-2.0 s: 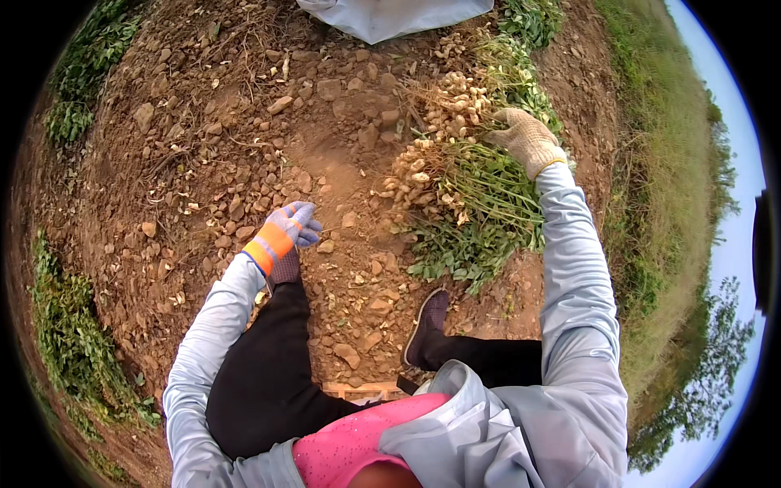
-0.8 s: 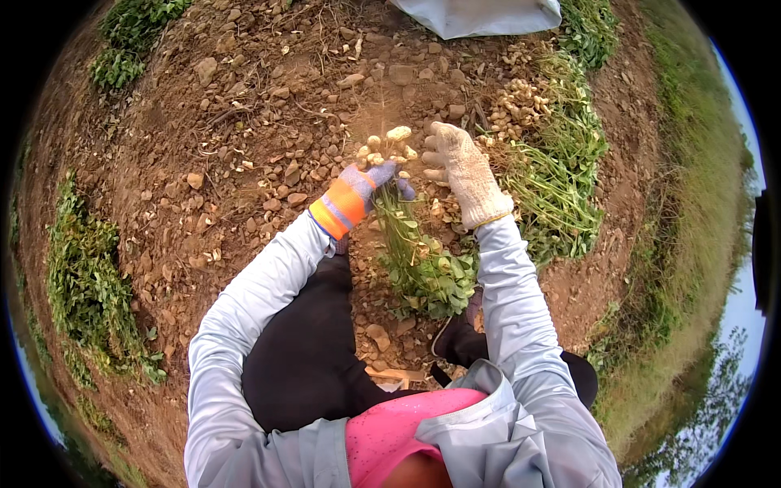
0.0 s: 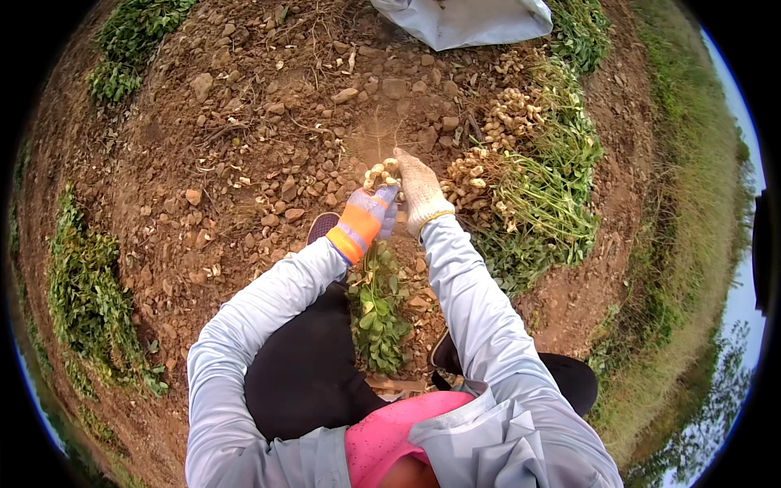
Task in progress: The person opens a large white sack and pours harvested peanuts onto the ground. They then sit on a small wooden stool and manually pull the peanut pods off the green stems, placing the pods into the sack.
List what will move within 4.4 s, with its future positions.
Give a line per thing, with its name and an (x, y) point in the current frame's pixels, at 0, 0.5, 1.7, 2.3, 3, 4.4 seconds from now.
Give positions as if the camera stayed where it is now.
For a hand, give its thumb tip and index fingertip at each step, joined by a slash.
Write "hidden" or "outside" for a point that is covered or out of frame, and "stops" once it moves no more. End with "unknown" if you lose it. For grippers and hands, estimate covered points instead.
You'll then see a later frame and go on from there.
leafy peanut plant: (379, 274) (371, 278) (376, 275) (364, 285) (360, 290) (358, 286)
left hand: (394, 182)/(391, 198) (388, 188)/(383, 200) (399, 194)/(388, 182) (370, 173)/(386, 199) (367, 178)/(377, 210) (363, 180)/(377, 212)
right hand: (403, 151)/(388, 163) (415, 154)/(405, 164) (387, 152)/(384, 155) (386, 153)/(379, 166) (387, 159)/(377, 173) (384, 195)/(380, 184)

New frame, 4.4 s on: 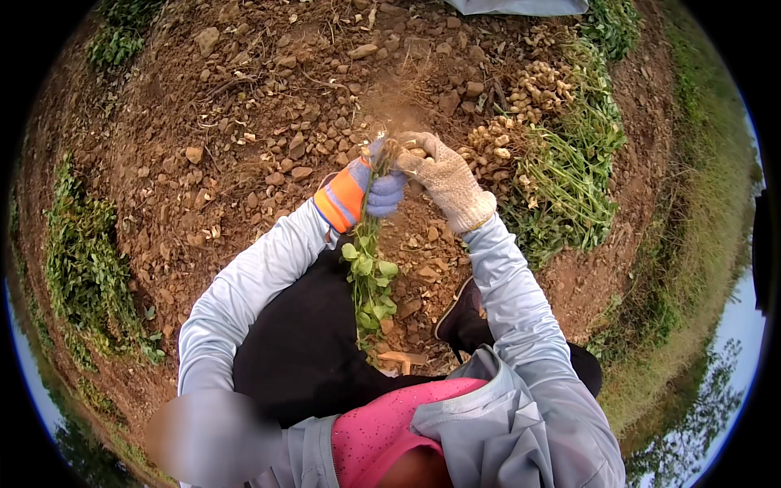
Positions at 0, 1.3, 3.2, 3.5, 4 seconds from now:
leafy peanut plant: (370, 254) (369, 257) (279, 34) stops
large bushy peanut plant: (552, 181) (552, 181) (552, 181) (546, 174) (500, 163)
left hand: (380, 139)/(393, 174) (436, 196)/(433, 206) (234, 94)/(249, 94) (355, 126)/(363, 135) (372, 166)/(375, 178)
right hand: (403, 156)/(398, 144) (437, 175)/(419, 155) (531, 171)/(551, 143) (533, 177)/(539, 145) (457, 189)/(465, 153)

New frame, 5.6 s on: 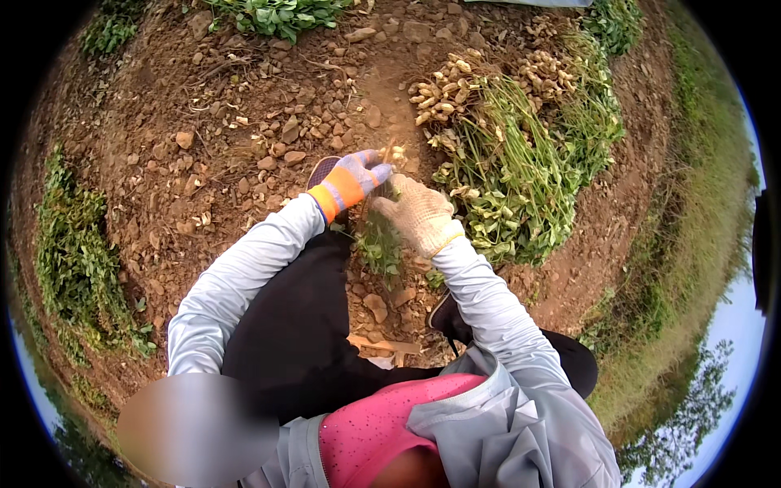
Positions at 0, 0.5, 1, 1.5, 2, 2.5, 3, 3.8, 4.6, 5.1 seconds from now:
small thin peanut plant: (382, 226) (375, 224) (369, 229) (373, 232) (373, 238) (377, 228) (375, 231) (370, 225) (365, 184) outside
left hand: (391, 165)/(382, 160) (391, 161)/(396, 157) (393, 161)/(393, 165) (384, 155)/(387, 179) (380, 143)/(387, 169) (381, 140)/(386, 162) (384, 146)/(394, 159) (390, 145)/(391, 158) (345, 128)/(351, 140) (157, 65)/(163, 73)
right hand: (381, 199)/(394, 184) (386, 149)/(399, 150) (389, 152)/(399, 150) (443, 130)/(428, 132) (391, 153)/(400, 156) (440, 143)/(429, 146) (385, 153)/(393, 148) (444, 131)/(430, 130) (504, 103)/(479, 99) (517, 137)/(504, 133)

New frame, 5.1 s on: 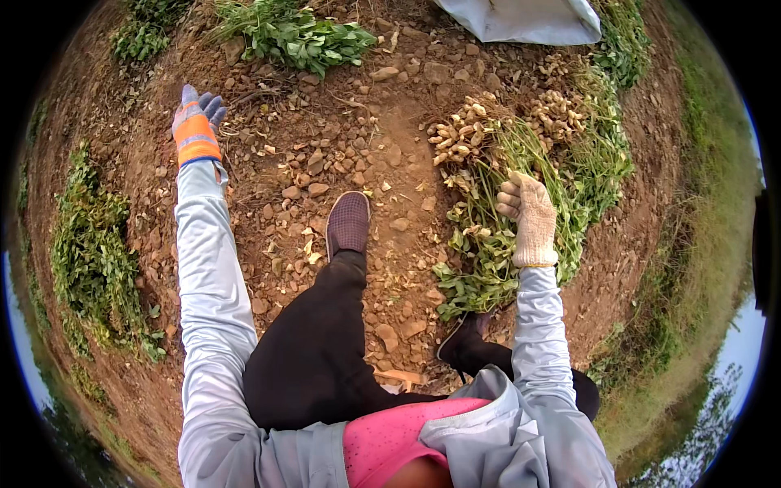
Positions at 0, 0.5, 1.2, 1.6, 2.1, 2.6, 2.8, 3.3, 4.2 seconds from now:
large bushy peanut plant: (500, 189) (494, 197) (476, 217) (466, 225) (411, 263) (404, 270) (408, 267) (406, 277) (398, 279)
slender peanut plant with pod cluster: hidden hidden hidden hidden (470, 184) (529, 201) stops
left hand: (192, 86)/(196, 94) (369, 152)/(373, 162) (404, 196)/(401, 201) (393, 183)/(393, 194) (379, 205)/(382, 204) (351, 234)/(361, 219) (365, 223)/(371, 215) (384, 206)/(387, 200) (364, 196)/(366, 201)
right hand: (527, 179)/(515, 174) (510, 170)/(525, 166) (427, 250)/(436, 216) (452, 202)/(467, 177) (442, 199)/(475, 169) (534, 192)/(546, 159) (511, 178)/(518, 161) (394, 225)/(399, 210) (396, 234)/(405, 224)

